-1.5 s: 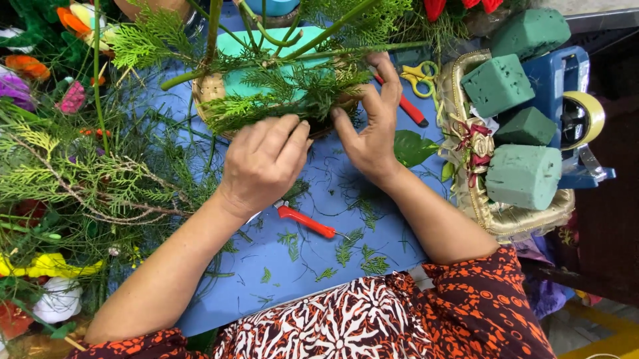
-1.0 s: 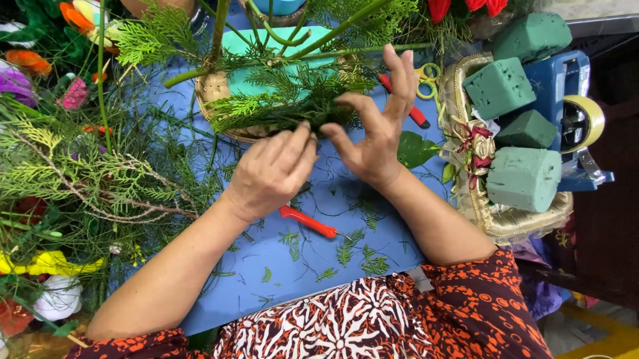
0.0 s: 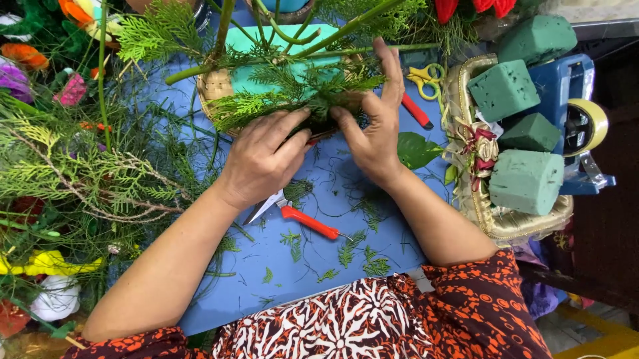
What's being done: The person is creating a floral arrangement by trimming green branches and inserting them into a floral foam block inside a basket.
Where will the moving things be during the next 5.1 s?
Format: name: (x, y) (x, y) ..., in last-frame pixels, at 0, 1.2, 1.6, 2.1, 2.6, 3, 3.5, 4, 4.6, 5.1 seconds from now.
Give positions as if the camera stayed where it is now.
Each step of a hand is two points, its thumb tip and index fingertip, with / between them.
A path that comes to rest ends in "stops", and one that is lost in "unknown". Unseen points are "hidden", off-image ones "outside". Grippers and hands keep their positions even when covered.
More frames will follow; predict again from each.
left hand: (304, 141)/(307, 132) (308, 133)/(304, 134) (307, 133)/(308, 128) (301, 138)/(318, 120) (314, 148)/(316, 123) (310, 142)/(315, 120) (312, 144)/(313, 120) (310, 145)/(313, 118) (314, 143)/(311, 121) (292, 133)/(307, 122)
right hand: (333, 105)/(335, 102) (346, 104)/(346, 100) (356, 107)/(355, 102) (343, 108)/(347, 106) (315, 128)/(332, 101) (344, 108)/(341, 101) (361, 100)/(349, 94) (336, 113)/(340, 100) (357, 97)/(359, 99) (361, 103)/(370, 100)

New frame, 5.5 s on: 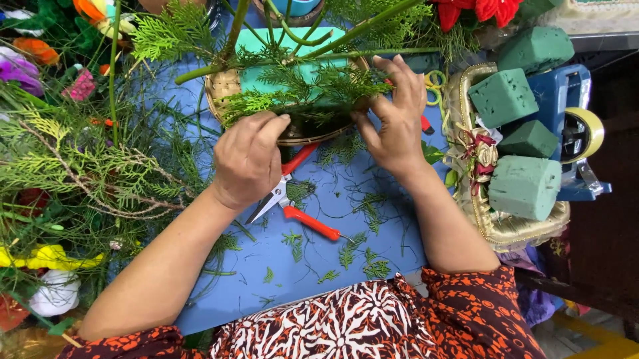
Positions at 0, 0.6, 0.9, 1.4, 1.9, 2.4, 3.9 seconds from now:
left hand: (269, 135)/(285, 119) (292, 126)/(293, 112) (286, 122)/(292, 115) (290, 123)/(291, 122) (309, 134)/(312, 130) (313, 140)/(312, 127) (320, 145)/(318, 106)
right hand: (352, 113)/(360, 112) (345, 122)/(349, 120) (348, 127)/(349, 121) (340, 122)/(345, 118) (345, 117)/(350, 113) (343, 120)/(334, 108) (350, 115)/(347, 106)

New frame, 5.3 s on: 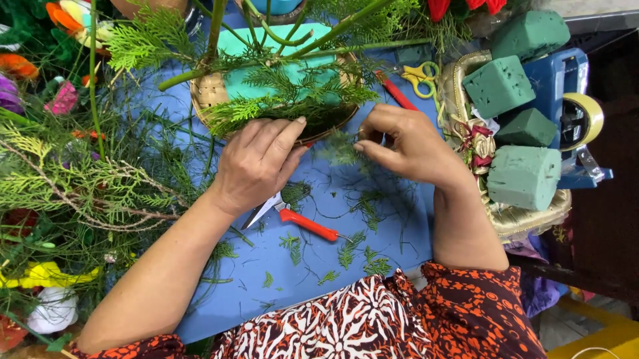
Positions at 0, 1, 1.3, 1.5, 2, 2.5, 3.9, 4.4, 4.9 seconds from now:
small green cypress sprig: (343, 150) (315, 154) (319, 151) (325, 145) (329, 143) (358, 122) (329, 101) stops
left hand: (303, 146)/(303, 118) (319, 160)/(321, 159) (323, 171)/(322, 155) (312, 160)/(318, 142) (309, 154)/(311, 137) (313, 149)/(319, 140) (308, 151)/(315, 120) (310, 151)/(311, 116) (311, 151)/(311, 115)
right hand: (361, 144)/(361, 142) (326, 170)/(329, 131) (325, 166)/(321, 139) (330, 154)/(327, 128) (322, 155)/(318, 139) (356, 110)/(346, 109) (333, 100)/(344, 109) stops

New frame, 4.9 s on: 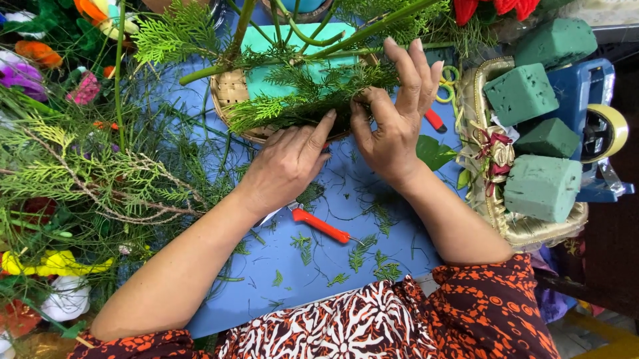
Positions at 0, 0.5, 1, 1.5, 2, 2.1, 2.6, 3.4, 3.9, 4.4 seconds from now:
left hand: (328, 150)/(332, 114) (330, 150)/(331, 115) (333, 156)/(331, 114) (334, 161)/(331, 116) (331, 162)/(332, 116) (332, 163)/(332, 115) (334, 162)/(330, 114) (333, 158)/(331, 114) stops
right hand: (355, 100)/(363, 106) (354, 99)/(362, 107) (351, 99)/(356, 111) (351, 96)/(354, 108) (350, 99)/(356, 103) (349, 99)/(352, 103) (355, 107)/(361, 97) (351, 99)/(357, 100) (347, 96)/(348, 98) (367, 108)/(373, 99)

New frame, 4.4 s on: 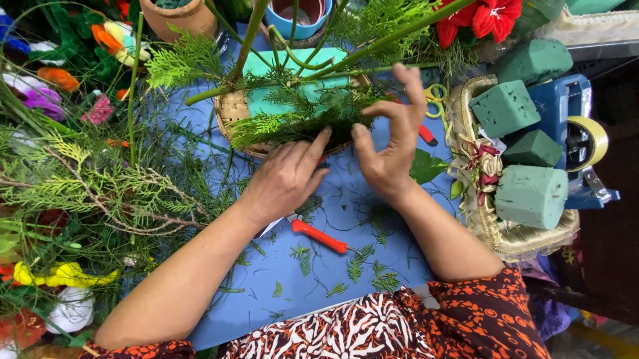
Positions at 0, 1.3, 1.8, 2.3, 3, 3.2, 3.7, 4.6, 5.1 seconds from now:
left hand: (329, 169)/(327, 131) (328, 165)/(324, 127) (327, 165)/(324, 126) (329, 165)/(323, 126) (327, 164)/(323, 127) (328, 164)/(323, 125) (327, 165)/(323, 128) (239, 148)/(233, 139) (249, 128)/(236, 114)
right hand: (358, 123)/(364, 115) (350, 116)/(343, 94) (356, 115)/(355, 112) (365, 108)/(370, 113) (380, 115)/(399, 86) (369, 110)/(366, 105) (400, 106)/(404, 92) (395, 115)/(406, 88) (334, 158)/(328, 150)

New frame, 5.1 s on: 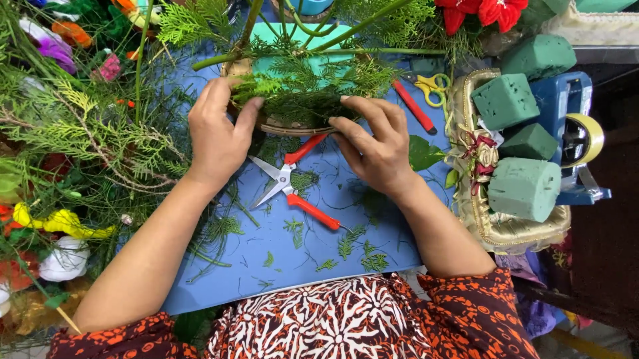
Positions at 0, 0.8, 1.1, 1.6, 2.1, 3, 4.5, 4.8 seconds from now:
red-handled pruning shears: (285, 178) (285, 178) (285, 178) (285, 178) (285, 178) (285, 178) (318, 191) (322, 180)
long thin cypress sprig: hidden hidden hidden hidden hidden hidden (300, 152) (324, 163)
left hand: (254, 94)/(242, 79) (265, 105)/(245, 70) (263, 114)/(238, 75) (141, 134)/(138, 135) (211, 195)/(205, 189) (239, 203)/(198, 172) (269, 170)/(268, 169) (280, 160)/(290, 142)
right hand: (335, 130)/(329, 120) (342, 134)/(342, 127) (317, 142)/(318, 126) (329, 141)/(328, 131) (326, 144)/(321, 140) (327, 145)/(324, 139) (338, 163)/(332, 163) (336, 185)/(331, 152)

